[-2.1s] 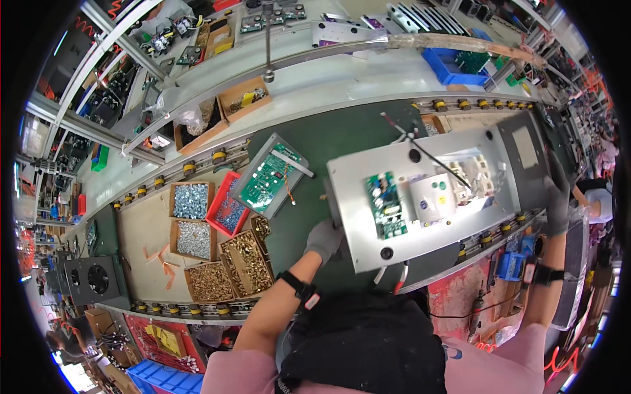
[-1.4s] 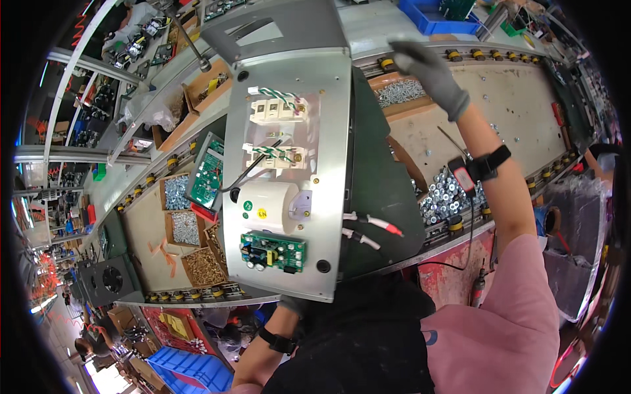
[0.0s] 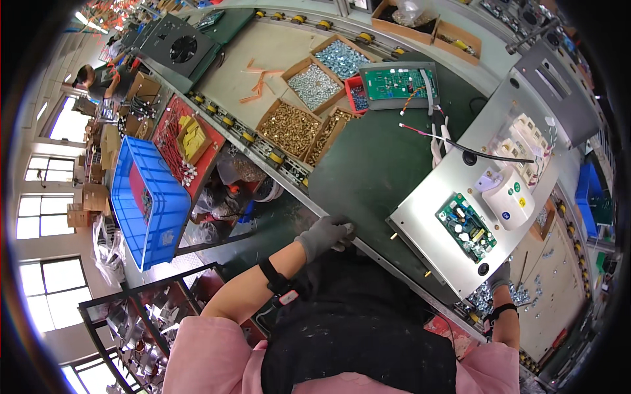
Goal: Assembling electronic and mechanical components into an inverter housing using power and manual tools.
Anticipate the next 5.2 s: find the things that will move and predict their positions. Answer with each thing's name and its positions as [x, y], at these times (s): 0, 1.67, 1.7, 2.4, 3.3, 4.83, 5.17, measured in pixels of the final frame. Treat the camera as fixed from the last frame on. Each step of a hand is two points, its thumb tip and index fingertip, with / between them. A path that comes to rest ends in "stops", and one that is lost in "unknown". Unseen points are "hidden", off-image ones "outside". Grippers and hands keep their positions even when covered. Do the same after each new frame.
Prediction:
metal inverter housing: [488, 182] [485, 197] [485, 194] [493, 180] [451, 198] [457, 181] [457, 181]
left hand: [345, 226]/[346, 229] [406, 155]/[404, 164] [408, 156]/[405, 164] [439, 180]/[445, 170] [441, 229]/[450, 228] [290, 199]/[301, 193] [155, 204]/[160, 193]
right hand: [477, 258]/[480, 253] [494, 292]/[489, 286] [496, 290]/[488, 282] [532, 275]/[520, 261] [417, 262]/[426, 247] [420, 258]/[420, 248] [284, 207]/[287, 197]

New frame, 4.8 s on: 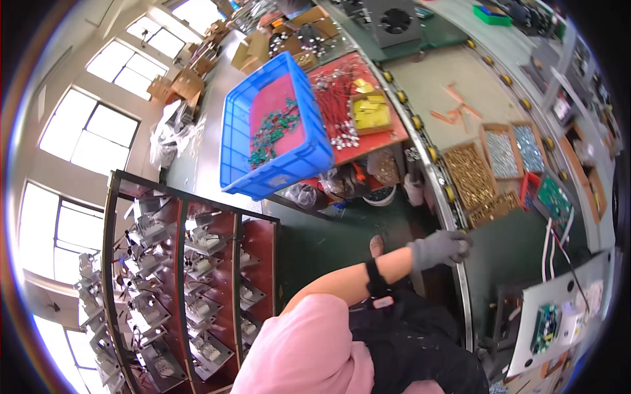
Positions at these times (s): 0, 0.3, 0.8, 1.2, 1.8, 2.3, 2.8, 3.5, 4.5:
red and black wire with white connector: hidden hidden hidden [343, 112] [317, 77] [278, 46] [424, 138] [489, 282] [471, 344]
left hand: [466, 250]/[471, 249] [328, 151]/[339, 145] [242, 174]/[250, 173] [251, 182]/[260, 184] [247, 180]/[257, 181] [329, 129]/[340, 119] [404, 164]/[410, 183] [477, 319]/[468, 325] [509, 311]/[501, 316]
right hand: [487, 345]/[490, 338] [459, 252]/[460, 244] [365, 157]/[364, 154] [338, 120]/[344, 120] [313, 64]/[322, 66] [281, 43]/[289, 55] [466, 182]/[468, 178] [469, 346]/[477, 339] [500, 335]/[503, 332]

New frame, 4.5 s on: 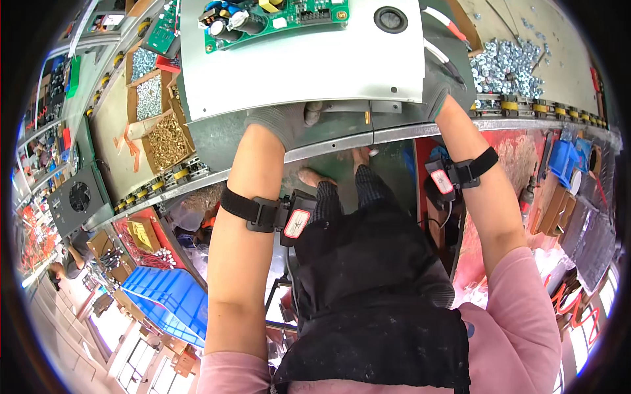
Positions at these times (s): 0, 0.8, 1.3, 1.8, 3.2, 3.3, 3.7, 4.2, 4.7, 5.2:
red and black wire with white connector: [372, 133] [409, 126] [410, 132] [421, 125] [421, 124] [421, 124] [419, 128] stops
left hand: [309, 70]/[315, 87] [328, 64]/[338, 78] [329, 74]/[337, 76] [342, 87]/[319, 75] [348, 109]/[340, 92] [348, 107]/[340, 95] [351, 101]/[349, 93] [349, 104]/[342, 96] [347, 104]/[343, 92] [351, 112]/[346, 91]
right hand: [372, 69]/[372, 61] [392, 74]/[385, 61] [384, 85]/[377, 69] [384, 86]/[373, 77] [378, 63]/[376, 60] [380, 65]/[379, 61] [369, 70]/[369, 63] [371, 77]/[369, 64] [388, 77]/[384, 62] [378, 91]/[375, 69]

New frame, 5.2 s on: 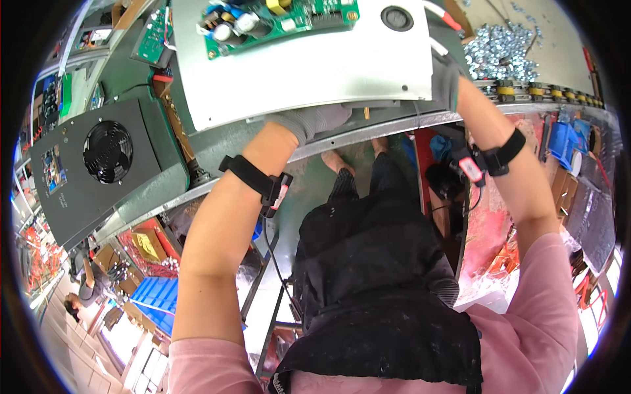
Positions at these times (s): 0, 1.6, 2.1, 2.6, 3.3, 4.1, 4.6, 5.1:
red and black wire with white connector: [416, 114] hidden hidden hidden hidden hidden hidden [183, 269]
left hand: [349, 104]/[343, 84] [361, 20]/[350, 14] [341, 100]/[330, 100] [366, 77]/[356, 84] [341, 90]/[330, 100] [330, 109]/[325, 94] [204, 172]/[230, 155] [175, 209]/[178, 197]

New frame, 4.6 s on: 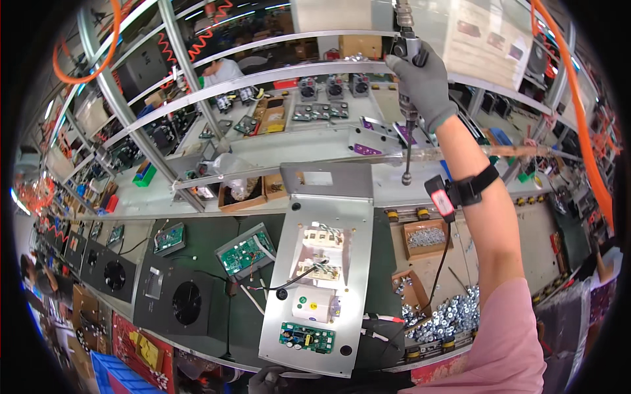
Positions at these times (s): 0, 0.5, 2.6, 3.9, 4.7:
metal inverter housing: [320, 276] [320, 276] [320, 276] [326, 282] [329, 314]
red and black wire with white connector: hidden outside [350, 347] [266, 273] [266, 273]
gray pneumatic wrench with long socket: [407, 74] [374, 86] hidden [365, 93] [365, 93]
left hand: [271, 372]/[280, 369] [256, 380]/[256, 376] [341, 376]/[350, 354] [313, 367]/[320, 366] [255, 281]/[260, 292]
right hand: [391, 63]/[399, 56] [360, 81]/[379, 59] [350, 350]/[341, 337] [372, 217]/[374, 211] [444, 289]/[447, 285]

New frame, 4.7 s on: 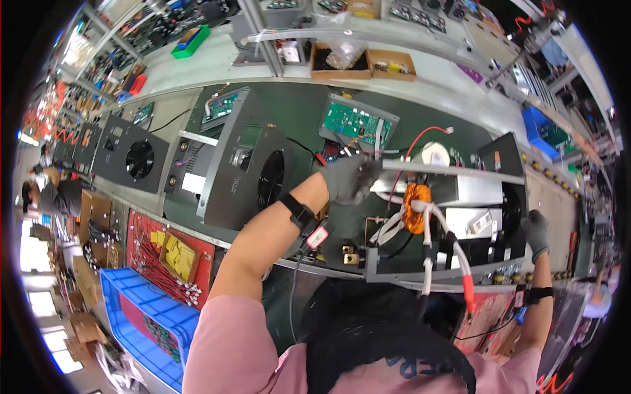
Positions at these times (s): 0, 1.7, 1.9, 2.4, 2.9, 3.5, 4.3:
red pneumatic screwdriver: hidden [491, 338] [483, 326] [486, 332] [561, 325] [573, 227] [571, 231]
small brass screw: hidden hidden hidden hidden hidden [455, 204] [481, 207]
left hand: [368, 159]/[374, 174] [278, 206]/[279, 200] [256, 209]/[257, 204] [295, 172]/[301, 169] [446, 197]/[442, 203] [455, 188]/[452, 211] [454, 181]/[457, 202]
right hand: [526, 219]/[527, 216] [496, 339]/[493, 341] [482, 329]/[478, 326] [487, 323]/[489, 329] [548, 329]/[559, 322] [555, 256]/[575, 215] [584, 248]/[594, 213]

